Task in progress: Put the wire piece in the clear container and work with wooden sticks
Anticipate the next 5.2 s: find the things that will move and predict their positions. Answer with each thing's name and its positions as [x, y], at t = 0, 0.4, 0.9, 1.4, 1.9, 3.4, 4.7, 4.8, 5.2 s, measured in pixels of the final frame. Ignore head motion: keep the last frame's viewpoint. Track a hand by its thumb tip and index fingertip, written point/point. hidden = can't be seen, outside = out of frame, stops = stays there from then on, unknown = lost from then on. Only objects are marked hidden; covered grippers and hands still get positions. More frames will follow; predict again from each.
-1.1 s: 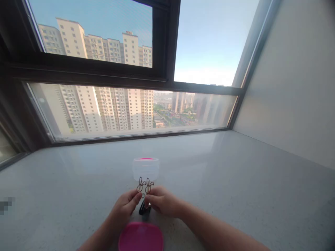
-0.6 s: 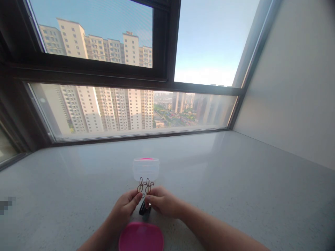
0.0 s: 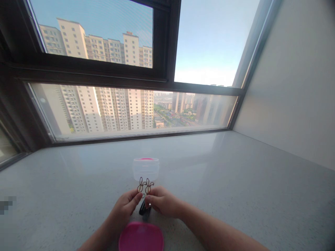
left hand: [145, 193]/[149, 200] [144, 193]/[149, 200] [145, 194]/[149, 201] [146, 194]/[150, 201] [145, 193]/[150, 200] [144, 193]/[146, 201] [140, 190]/[137, 202] stops

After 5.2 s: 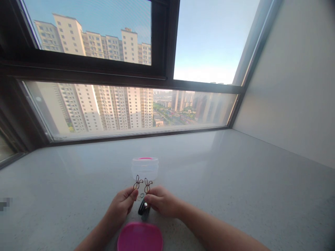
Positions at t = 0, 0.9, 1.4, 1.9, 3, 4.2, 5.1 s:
bunny-shaped wire clip: [137, 183] [145, 188] [146, 186] [149, 187] [148, 172] hidden hidden
bunny-shaped wire clip: [148, 185] [148, 188] [149, 185] [150, 186] [149, 171] hidden hidden
wooden stick hair clip: hidden hidden hidden hidden [152, 204] [145, 203] [142, 202]
wooden stick hair clip: hidden hidden hidden hidden [152, 200] [154, 197] [156, 188]
black snap hair clip: [142, 208] [142, 208] [142, 208] [142, 208] [142, 208] hidden [142, 200]
left hand: [141, 190]/[137, 202] [146, 198]/[148, 208] [148, 201]/[152, 206] [150, 203]/[150, 206] [139, 188]/[142, 190] [144, 205]/[151, 200] [137, 206]/[147, 197]
right hand: [145, 197]/[149, 206] [144, 199]/[141, 211] [145, 195]/[148, 205] [148, 198]/[154, 206] [153, 168]/[156, 175] [151, 201]/[151, 203] [154, 188]/[156, 189]

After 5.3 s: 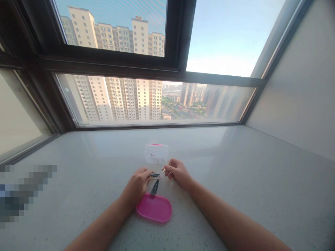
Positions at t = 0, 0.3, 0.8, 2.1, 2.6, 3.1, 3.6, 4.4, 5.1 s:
wooden stick hair clip: [154, 178] [154, 176] [149, 168] [147, 168] [149, 168] [147, 165] [148, 164] [150, 167] [145, 163]
left hand: [149, 178]/[157, 175] [151, 173]/[156, 175] [152, 171]/[152, 175] [149, 169]/[152, 166] [152, 172]/[153, 172] [149, 169]/[152, 170] [149, 168]/[152, 169] [149, 169]/[152, 171] [150, 168]/[149, 166]
right hand: [165, 167]/[168, 169] [166, 168]/[168, 166] [166, 170]/[167, 165] [161, 174]/[160, 176] [160, 175]/[159, 177] [160, 174]/[157, 177] [162, 169]/[156, 175] [161, 176]/[157, 178] [162, 178]/[157, 177]

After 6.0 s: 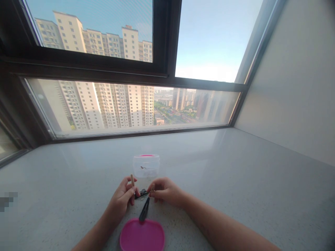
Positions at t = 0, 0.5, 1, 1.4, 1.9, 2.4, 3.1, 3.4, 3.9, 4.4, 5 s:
wooden stick hair clip: [153, 188] [150, 184] [153, 183] [152, 184] [151, 184] [151, 184] [151, 184] [151, 184] stops
left hand: [137, 186]/[136, 182] [138, 189]/[137, 185] [139, 188]/[137, 189] [139, 186]/[139, 186] [139, 187]/[140, 183] [139, 186]/[138, 184] [138, 185]/[138, 184] [138, 186]/[137, 177] [140, 187]/[137, 174] stops
right hand: [150, 196]/[147, 193] [149, 196]/[147, 193] [149, 197]/[149, 192] [150, 196]/[149, 193] [150, 199]/[148, 181] [150, 200]/[148, 179] [150, 199]/[148, 179] [150, 199]/[148, 179] [150, 198]/[149, 176] stops

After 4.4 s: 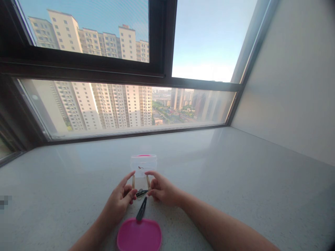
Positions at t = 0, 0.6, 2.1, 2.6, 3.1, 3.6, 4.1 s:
wooden stick hair clip: [148, 182] [148, 181] [150, 182] [149, 178] stops
left hand: [138, 187]/[135, 172] [139, 187]/[137, 174] [139, 189]/[140, 190] [139, 187]/[137, 195] [138, 188]/[138, 195] [139, 188]/[139, 193] [139, 188]/[140, 193]
right hand: [148, 196]/[146, 175] [148, 195]/[145, 174] [147, 191]/[143, 186] [150, 185]/[149, 195] [153, 182]/[153, 191] stops

